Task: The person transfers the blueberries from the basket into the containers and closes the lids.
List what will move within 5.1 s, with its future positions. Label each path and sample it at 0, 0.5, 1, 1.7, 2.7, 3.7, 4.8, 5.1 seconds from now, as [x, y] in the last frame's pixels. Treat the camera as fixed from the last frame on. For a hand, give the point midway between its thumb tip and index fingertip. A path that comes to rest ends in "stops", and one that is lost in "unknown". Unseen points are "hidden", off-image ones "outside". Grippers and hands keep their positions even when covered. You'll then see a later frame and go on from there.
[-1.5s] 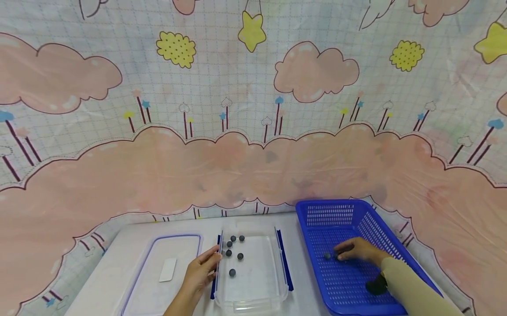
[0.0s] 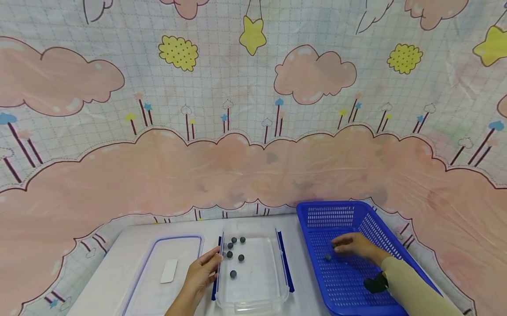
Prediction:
dark blueberry: [334, 246] [326, 237] [320, 236] [311, 234] [294, 230] [276, 226] [249, 229] [244, 233]
right hand: [328, 247] [321, 238] [314, 236] [304, 235] [287, 231] [270, 226] [243, 229] [239, 233]

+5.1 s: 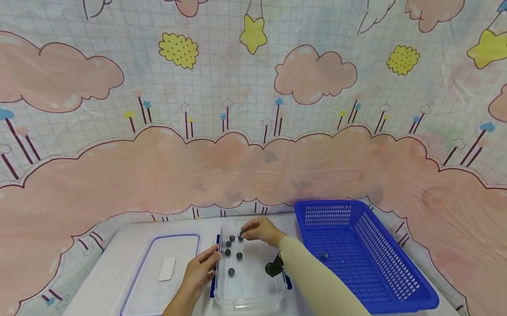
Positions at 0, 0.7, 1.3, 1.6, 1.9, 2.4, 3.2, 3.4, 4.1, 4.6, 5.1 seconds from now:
dark blueberry: [242, 233] [240, 238] [243, 247] stops
dark blueberry: [325, 256] [325, 256] [325, 256] [325, 256] [325, 256] [325, 256] [325, 256] [325, 256] [324, 254] [323, 251] [321, 242]
right hand: [236, 233] [235, 239] [238, 247] [238, 248] [240, 232] [300, 217] [318, 247] [318, 250] [317, 255] [318, 251] [314, 243]

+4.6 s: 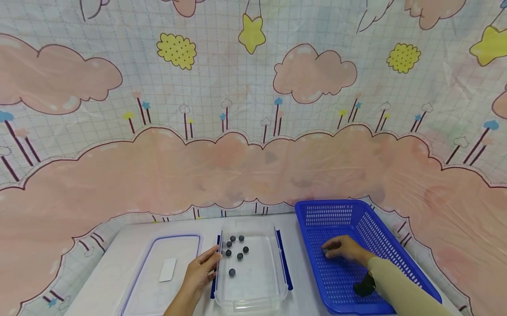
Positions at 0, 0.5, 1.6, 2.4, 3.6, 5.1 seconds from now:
dark blueberry: [324, 251] [322, 242] [307, 241] [289, 235] [261, 233] [237, 242]
right hand: [319, 252] [314, 243] [300, 241] [281, 235] [254, 233] [232, 243]

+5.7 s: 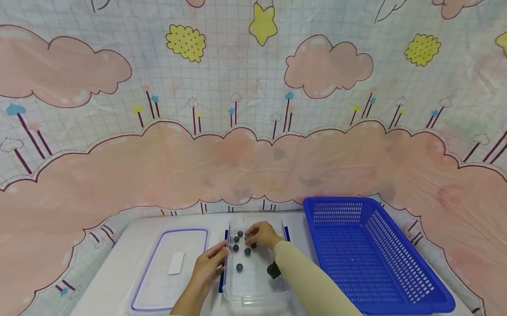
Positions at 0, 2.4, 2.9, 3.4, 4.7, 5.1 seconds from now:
clear plastic lid with blue rim: [172, 268] hidden [167, 258] [186, 255] [229, 225] [216, 247]

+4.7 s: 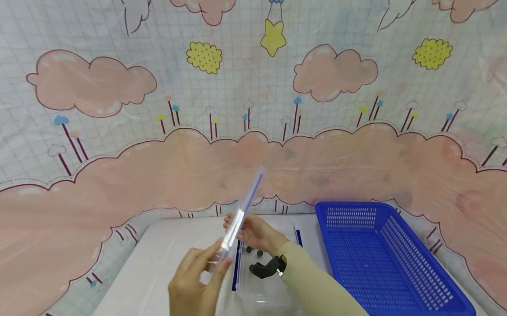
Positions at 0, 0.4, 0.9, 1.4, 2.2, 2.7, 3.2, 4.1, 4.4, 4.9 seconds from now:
clear plastic lid with blue rim: [240, 219] [229, 244] [258, 241] [272, 242] [272, 245] [271, 246] [270, 248] stops
left hand: [219, 247] [189, 275] [222, 271] [237, 270] [237, 273] [236, 276] [231, 264] [235, 234] [235, 240] [235, 240]
right hand: [228, 215] [250, 220] [276, 218] [289, 223] [288, 225] stops

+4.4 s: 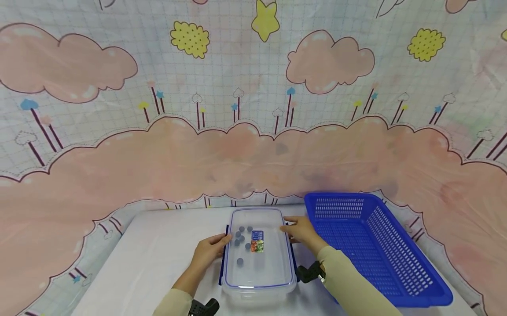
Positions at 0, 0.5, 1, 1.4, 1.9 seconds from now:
right hand: [278, 223] [278, 223] [278, 222] [282, 227] [281, 234]

